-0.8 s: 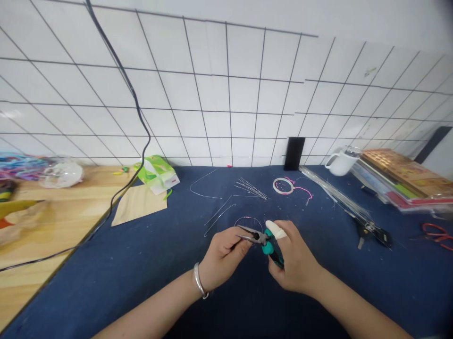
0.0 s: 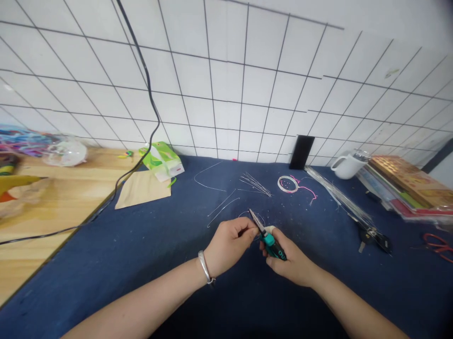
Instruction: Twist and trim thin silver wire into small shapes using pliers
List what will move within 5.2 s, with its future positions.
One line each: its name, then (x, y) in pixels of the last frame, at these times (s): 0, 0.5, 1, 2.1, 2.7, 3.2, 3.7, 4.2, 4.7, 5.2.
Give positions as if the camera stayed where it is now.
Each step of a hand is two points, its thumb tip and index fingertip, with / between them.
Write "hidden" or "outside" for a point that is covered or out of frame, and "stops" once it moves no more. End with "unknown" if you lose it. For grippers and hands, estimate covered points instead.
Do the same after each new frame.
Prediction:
teal-handled needle-nose pliers: (268, 239) (269, 239) (285, 265) (318, 221) stops
silver wire loop with pink beads: (252, 224) (252, 224) (252, 224) (252, 224) (252, 224) (252, 224) (254, 223) (261, 209) (262, 204) (260, 209)
small bunch of silver wires: hidden hidden hidden (208, 222) (217, 195) stops
left hand: (256, 230)/(255, 241) (257, 230)/(253, 241) (272, 257)/(275, 271) (249, 226)/(252, 228) (235, 197)/(239, 192) (241, 211)/(236, 213) (243, 215)/(242, 217) (251, 204)/(252, 208) (251, 202)/(254, 206) (248, 200)/(253, 204)
right hand: (271, 262)/(263, 244) (274, 255)/(267, 238) (292, 275)/(283, 251) (289, 229)/(288, 222) (264, 221)/(265, 219) (268, 218)/(266, 217) (268, 217)/(265, 215) (271, 208)/(269, 210) (272, 206)/(269, 207) (269, 209)/(268, 216)

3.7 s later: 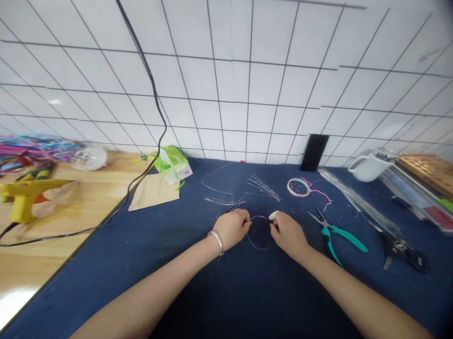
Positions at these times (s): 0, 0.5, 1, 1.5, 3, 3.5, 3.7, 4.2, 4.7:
silver wire loop with pink beads: (260, 233) (268, 218) (270, 212) (266, 218) (249, 267) (247, 247) (252, 252) (266, 234) (270, 218)
V-shaped bent silver wire: (203, 182) (203, 182) (203, 182) (203, 182) (203, 176) (198, 194) stops
left hand: (249, 222)/(248, 224) (257, 211)/(258, 216) (256, 210)/(260, 214) (254, 207)/(259, 212) (262, 241)/(265, 245) (256, 228)/(258, 231) (258, 228)/(257, 234) (259, 217)/(265, 224) (258, 214)/(263, 219)
right hand: (276, 224)/(273, 222) (278, 215)/(277, 217) (279, 214)/(277, 215) (277, 217)/(275, 225) (226, 186)/(222, 184) (246, 200)/(249, 204) (264, 224)/(265, 233) (277, 222)/(274, 226) (283, 216)/(279, 217)

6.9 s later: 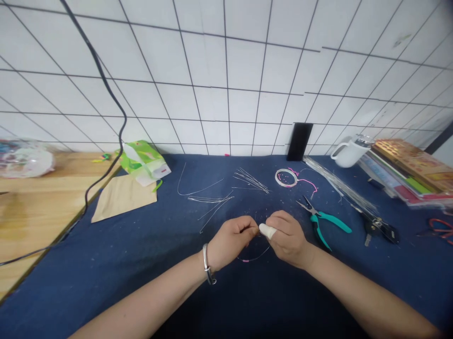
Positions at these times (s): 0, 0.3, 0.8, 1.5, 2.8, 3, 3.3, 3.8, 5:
teal-handled needle-nose pliers: (321, 219) (321, 219) (321, 219) (321, 219) (322, 229) (316, 227) (283, 248) (271, 236) (284, 230)
silver wire loop with pink beads: (253, 244) (255, 249) (257, 244) (253, 237) (254, 239) (251, 238) (251, 236) (250, 238) (256, 224)
left hand: (257, 229)/(257, 238) (259, 229)/(260, 237) (254, 223)/(256, 229) (250, 221)/(254, 227) (250, 217)/(253, 219) (248, 218)/(253, 219) (245, 215)/(247, 217) (245, 218)/(243, 220) (242, 213)/(245, 218)
right hand: (267, 233)/(264, 237) (267, 234)/(263, 233) (266, 227)/(266, 219) (269, 223)/(268, 227) (325, 239)/(323, 223) (318, 238)/(313, 220) (285, 260)/(282, 252) (272, 246)/(276, 247) (282, 240)/(284, 233)

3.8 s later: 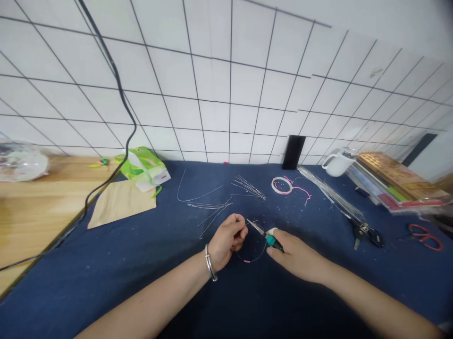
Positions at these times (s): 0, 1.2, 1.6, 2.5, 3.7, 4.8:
teal-handled needle-nose pliers: (270, 239) (281, 234) (288, 227) (296, 225) stops
silver wire loop with pink beads: (251, 242) (256, 228) (256, 227) (255, 230) (255, 231) (258, 234)
left hand: (246, 222)/(244, 225) (243, 218)/(245, 223) (243, 217)/(245, 222) (249, 220)/(251, 220) (249, 224)/(250, 227) (252, 230)/(251, 232)
right hand: (271, 248)/(274, 250) (280, 243)/(281, 236) (288, 232)/(290, 223) (261, 222)/(264, 236) (265, 226)/(261, 225) (267, 224)/(264, 225)

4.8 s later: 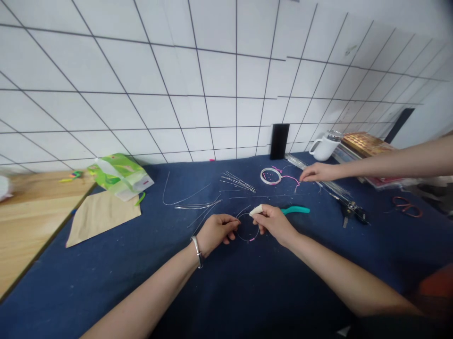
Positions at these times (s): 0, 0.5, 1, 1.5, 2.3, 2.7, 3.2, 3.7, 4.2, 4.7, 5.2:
teal-handled needle-nose pliers: (287, 212) (287, 212) (287, 212) (279, 217) (282, 221) (281, 219) (287, 224) (263, 223) (258, 222) (257, 219) (260, 218)
left hand: (240, 223)/(241, 225) (240, 225)/(240, 228) (238, 220)/(239, 224) (238, 220)/(238, 224) (237, 222)/(237, 227) (237, 224)/(239, 226) (235, 224)/(239, 221) (234, 220)/(233, 205) (237, 219)/(234, 206) (238, 217)/(239, 221) (238, 217)/(241, 220)
right hand: (255, 215)/(253, 217) (256, 216)/(253, 213) (256, 216)/(253, 211) (277, 229)/(280, 212) (289, 233)/(287, 216) (289, 231)/(286, 217) (288, 234)/(283, 223) (264, 232)/(268, 225) (259, 232)/(264, 223) (259, 229)/(262, 217) (263, 227)/(265, 218)

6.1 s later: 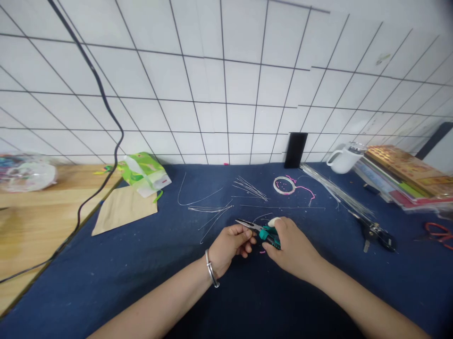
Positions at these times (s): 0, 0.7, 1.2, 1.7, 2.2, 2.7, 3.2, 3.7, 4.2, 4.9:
teal-handled needle-nose pliers: (264, 233) (264, 233) (265, 229) (299, 221) (331, 238) (340, 236) stops
silver wire loop with pink beads: (265, 235) (262, 239) (261, 238) (263, 239) (263, 248) (257, 248) (257, 248) (262, 248) (257, 236) (255, 229)
left hand: (253, 231)/(255, 236) (253, 230)/(255, 235) (251, 230)/(254, 234) (253, 232)/(253, 235) (255, 237)/(257, 241) (249, 234)/(251, 238) (249, 237)/(251, 242) (253, 235)/(254, 238) (248, 227)/(250, 229) (247, 223)/(248, 224)
right hand: (269, 244)/(270, 229) (267, 241)/(270, 233) (267, 237)/(270, 234) (300, 225)/(292, 223) (324, 243)/(323, 230) (265, 228)/(258, 227) (275, 207)/(271, 208) (269, 183)/(268, 182) (278, 211)/(274, 211) (281, 210)/(278, 210)

